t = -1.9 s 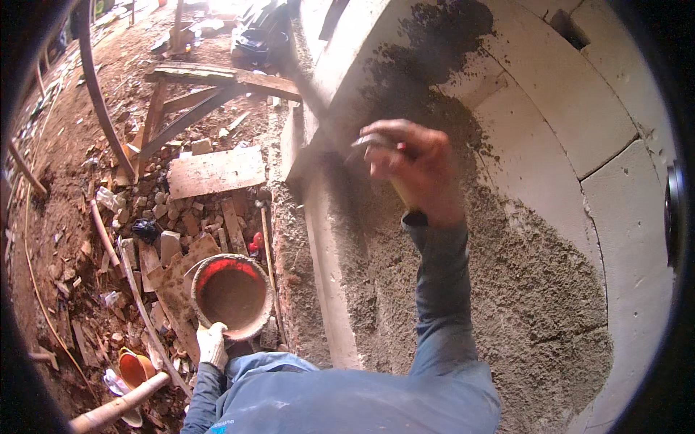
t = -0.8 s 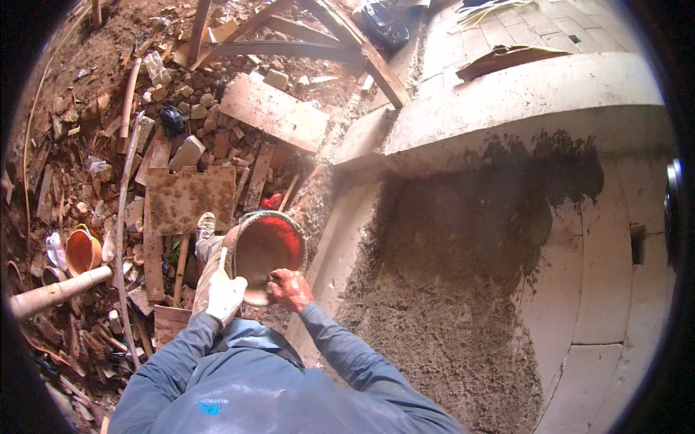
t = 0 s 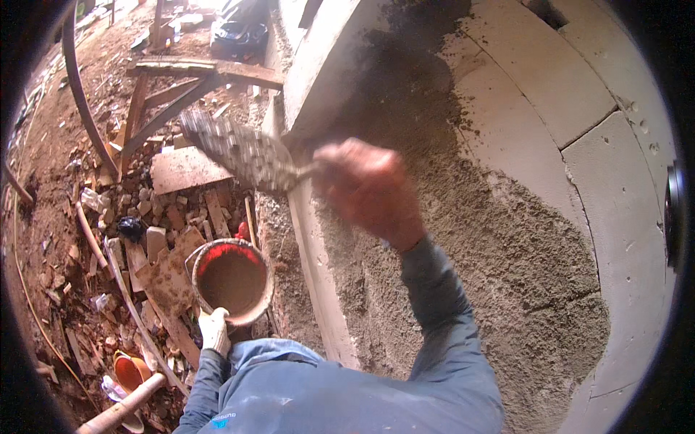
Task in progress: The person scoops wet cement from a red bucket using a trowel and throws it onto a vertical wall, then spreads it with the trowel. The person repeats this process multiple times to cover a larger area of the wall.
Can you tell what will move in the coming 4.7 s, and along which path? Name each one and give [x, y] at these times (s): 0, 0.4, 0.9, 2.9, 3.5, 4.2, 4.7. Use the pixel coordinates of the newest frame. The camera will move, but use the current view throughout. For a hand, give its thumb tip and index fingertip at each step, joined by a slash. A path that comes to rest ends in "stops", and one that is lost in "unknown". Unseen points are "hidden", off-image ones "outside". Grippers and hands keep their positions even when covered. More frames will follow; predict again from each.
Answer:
red cement bucket: [232, 281] [227, 293] [239, 285] [253, 297] [249, 291] [248, 301] [253, 297]
wooden-handled trowel: [266, 165] [506, 81] [269, 275] [297, 284] [268, 303] [417, 155] [327, 276]
left hand: [223, 313]/[220, 309] [220, 321]/[212, 303] [228, 314]/[215, 294] [242, 325]/[232, 308] [239, 321]/[230, 305] [239, 329]/[233, 313] [244, 325]/[238, 310]
right hand: [319, 183]/[318, 161] [497, 93]/[491, 91] [294, 285]/[292, 276] [324, 306]/[318, 290] [289, 315]/[288, 303] [441, 193]/[423, 180] [355, 304]/[352, 288]

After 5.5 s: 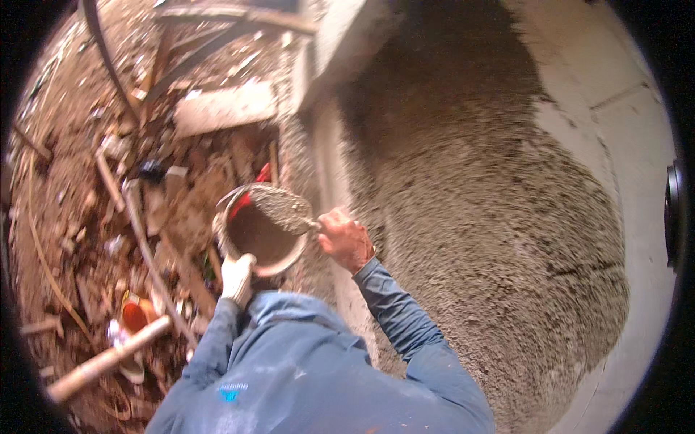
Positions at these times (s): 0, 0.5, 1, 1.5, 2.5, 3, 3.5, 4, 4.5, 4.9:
red cement bucket: [264, 230] [253, 231] [253, 224] [273, 228] [247, 223] [242, 215] [267, 216] [261, 213] [238, 219] [229, 223]
wooden-handled trowel: [293, 215] outside [419, 155] [284, 247] outside [452, 87] [280, 235] [285, 196] outside [543, 54]
left hand: [252, 259]/[248, 246] [240, 263]/[236, 248] [241, 257]/[238, 245] [256, 258]/[244, 239] [235, 256]/[229, 245] [236, 246]/[230, 238] [249, 247]/[237, 226] [246, 243]/[240, 229] [227, 250]/[221, 237] [223, 253]/[218, 253]
right hand: [321, 236]/[323, 219] [482, 5]/outside [432, 197]/[432, 179] [291, 248]/[292, 242] outside [463, 129]/[458, 120] [290, 240]/[290, 232] [315, 208]/[318, 195] outside [548, 91]/[533, 90]

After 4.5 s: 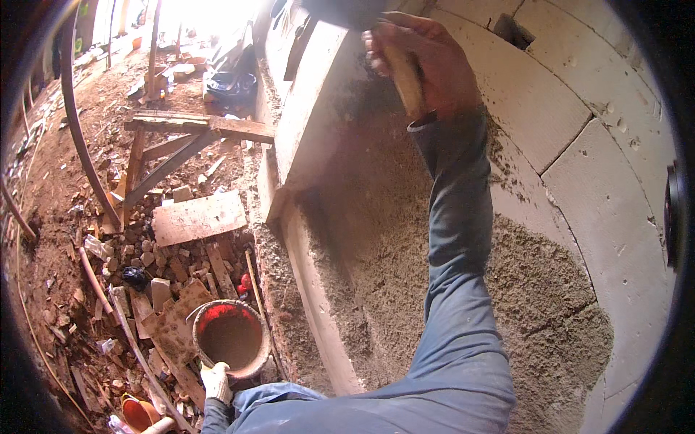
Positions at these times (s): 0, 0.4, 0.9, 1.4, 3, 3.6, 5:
red cement bucket: [230, 339] [222, 342] [241, 334] [233, 308] [272, 397] [234, 424] [244, 422]
wooden-handled trowel: [364, 15] [480, 146] [257, 332] [239, 321] [292, 397] [251, 429] outside
left hand: [224, 368]/[217, 355] [221, 370]/[216, 370] [232, 365]/[227, 353] [212, 327]/[211, 302] [258, 420]/[247, 397] outside/[212, 429] outside
right hand: [377, 37]/[365, 35] [489, 184]/[476, 186] [268, 342]/[266, 334] [247, 330]/[251, 327] [306, 415]/[304, 406] outside/[271, 430] outside

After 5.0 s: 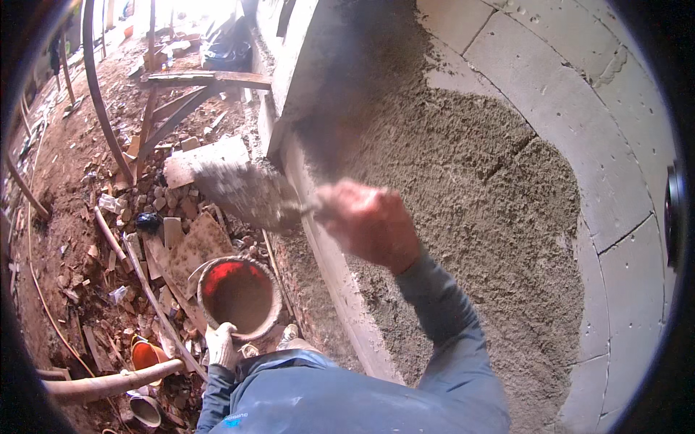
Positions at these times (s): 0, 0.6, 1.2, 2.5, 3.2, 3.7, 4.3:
red cement bucket: [239, 297] [195, 343] [229, 303] [223, 302] [200, 329] [227, 294] [222, 291]
wooden-handled trowel: [261, 197] [483, 132] [248, 279] [238, 180] [410, 175] [252, 287] [251, 301]
left hand: [231, 328]/[227, 321] [202, 366]/[186, 356] [220, 330]/[204, 308] [219, 330]/[213, 325] [201, 352]/[190, 345] [214, 321]/[196, 295] [215, 321]/[196, 299]
right hand: [319, 212]/[322, 200] [484, 161]/[478, 171] [266, 284]/[267, 280] [287, 178]/[294, 165] [424, 208]/[418, 199] [270, 292]/[269, 285] [280, 312]/[277, 298]

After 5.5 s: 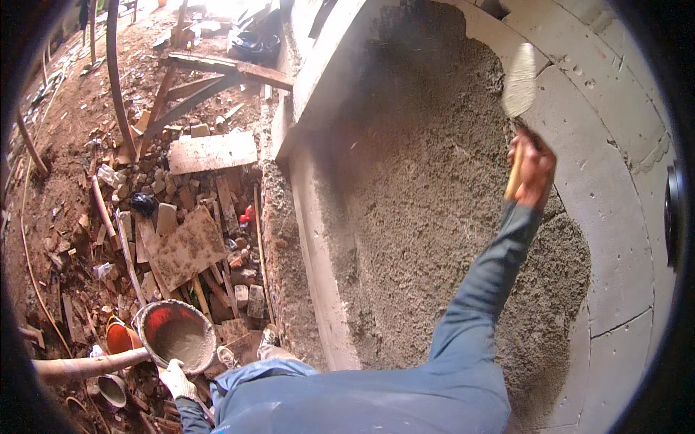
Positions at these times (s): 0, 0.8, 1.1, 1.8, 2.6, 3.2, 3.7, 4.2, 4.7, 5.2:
red cement bucket: [177, 337] [238, 301] [233, 294] [190, 308] [190, 315] [214, 299] [210, 287] [183, 332] [198, 313] [230, 312]
wooden-handled trowel: [517, 102] [251, 319] [253, 302] outside [220, 294] [236, 310] [265, 143] [559, 96] [236, 296] [244, 335]
left hand: [179, 364]/[160, 349] [214, 321]/[198, 291] [217, 316]/[204, 291] [187, 338]/[182, 335] [182, 345]/[176, 341] [199, 325]/[185, 297] [198, 312]/[199, 318] [184, 359]/[169, 347] [186, 338]/[167, 316] [210, 334]/[196, 302]
right hand: [514, 133]/[508, 134] [266, 327]/[264, 315] [284, 320]/[284, 308] [420, 32]/[407, 20] [255, 303]/[248, 294] [260, 323]/[264, 314] [324, 150]/[332, 144] [558, 119]/[553, 123] [266, 310]/[259, 300] [256, 341]/[259, 327]

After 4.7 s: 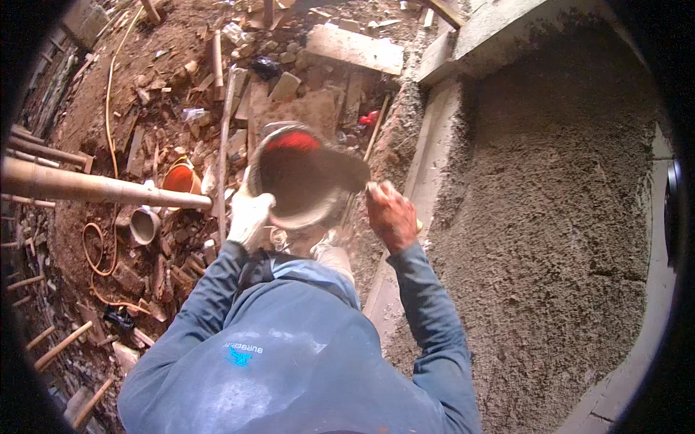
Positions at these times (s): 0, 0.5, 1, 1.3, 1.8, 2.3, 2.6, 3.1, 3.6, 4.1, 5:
red cement bucket: [295, 176] [335, 187] [340, 171] [320, 162] [263, 184] [328, 190] [354, 197] [351, 209] [344, 206] [308, 216] [312, 214]
wooden-handled trowel: [349, 174] [328, 219] [407, 154] [595, 34] [611, 267] [347, 192] [368, 199] [335, 232] [382, 218] [635, 149] [343, 211]
left hand: [268, 196]/[257, 168] [302, 200]/[302, 163] [312, 186]/[310, 158] [294, 181]/[290, 168] [247, 201]/[238, 195] [295, 206]/[301, 171] [323, 206]/[336, 166] [317, 216]/[327, 180] [317, 222]/[317, 194] [281, 239]/[277, 219] [281, 230]/[282, 194]
right hand: [373, 201]/[370, 189] [338, 229]/[346, 217] [436, 182]/[442, 174] [616, 72]/[616, 57] [595, 292]/[591, 288] [358, 208]/[360, 206] [377, 214]/[380, 212] [345, 243]/[349, 237] [402, 250]/[410, 236] [628, 221]/[628, 195] [361, 237]/[361, 222]

